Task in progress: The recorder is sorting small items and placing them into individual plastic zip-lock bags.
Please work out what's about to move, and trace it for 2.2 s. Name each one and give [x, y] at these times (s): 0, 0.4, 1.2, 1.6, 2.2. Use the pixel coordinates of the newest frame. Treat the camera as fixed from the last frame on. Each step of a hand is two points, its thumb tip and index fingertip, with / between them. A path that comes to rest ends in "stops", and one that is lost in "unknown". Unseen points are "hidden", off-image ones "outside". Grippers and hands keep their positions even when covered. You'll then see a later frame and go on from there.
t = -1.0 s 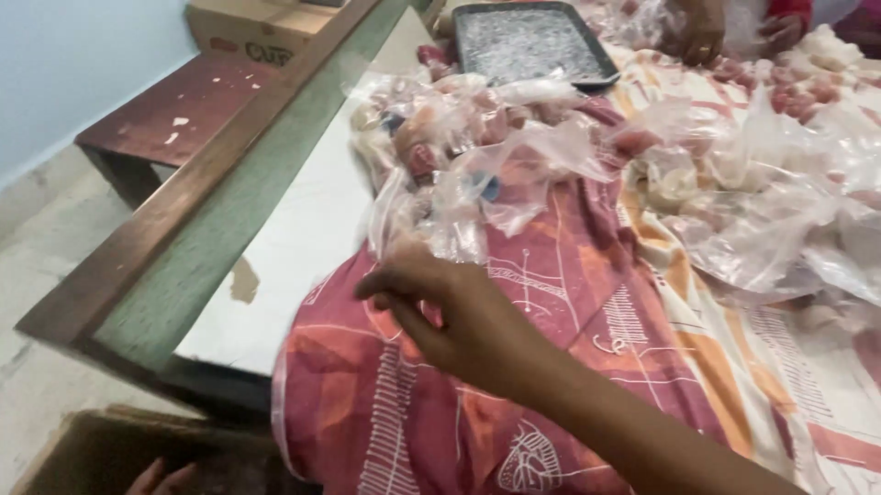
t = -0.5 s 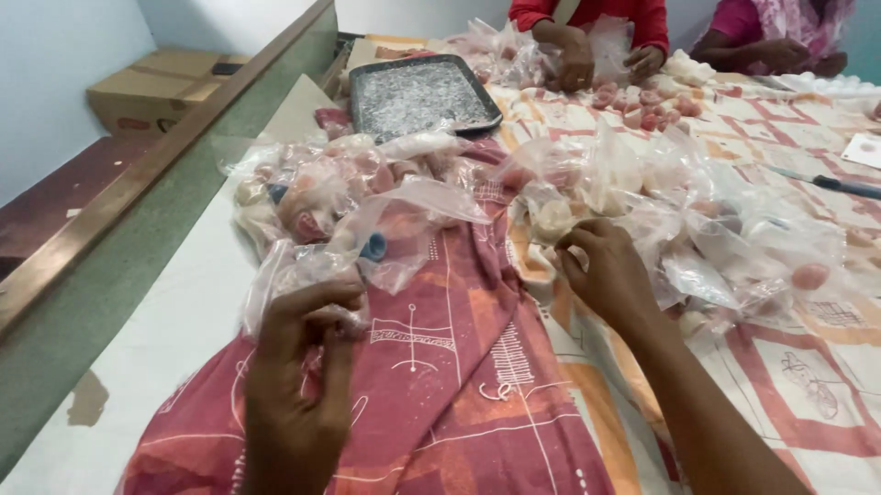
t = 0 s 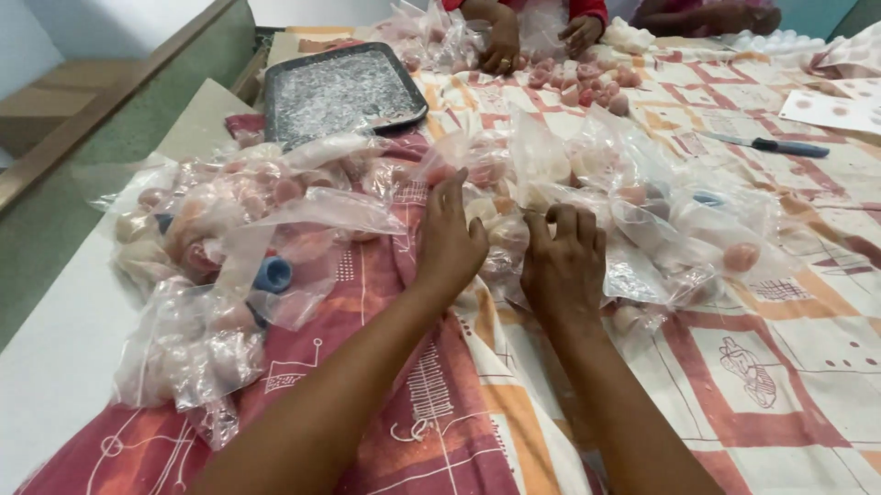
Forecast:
clear zip-lock bag with pale items: [500, 237] [493, 242] [419, 308] [407, 320] [418, 331]
left hand: [478, 224]/[469, 179] [472, 232]/[459, 207] [394, 324]/[405, 280] [366, 298]/[389, 280] [373, 304]/[372, 284]
right hand: [532, 244]/[527, 220] [524, 239]/[537, 224] [462, 254]/[446, 258] [413, 284]/[409, 247] [420, 298]/[424, 284]

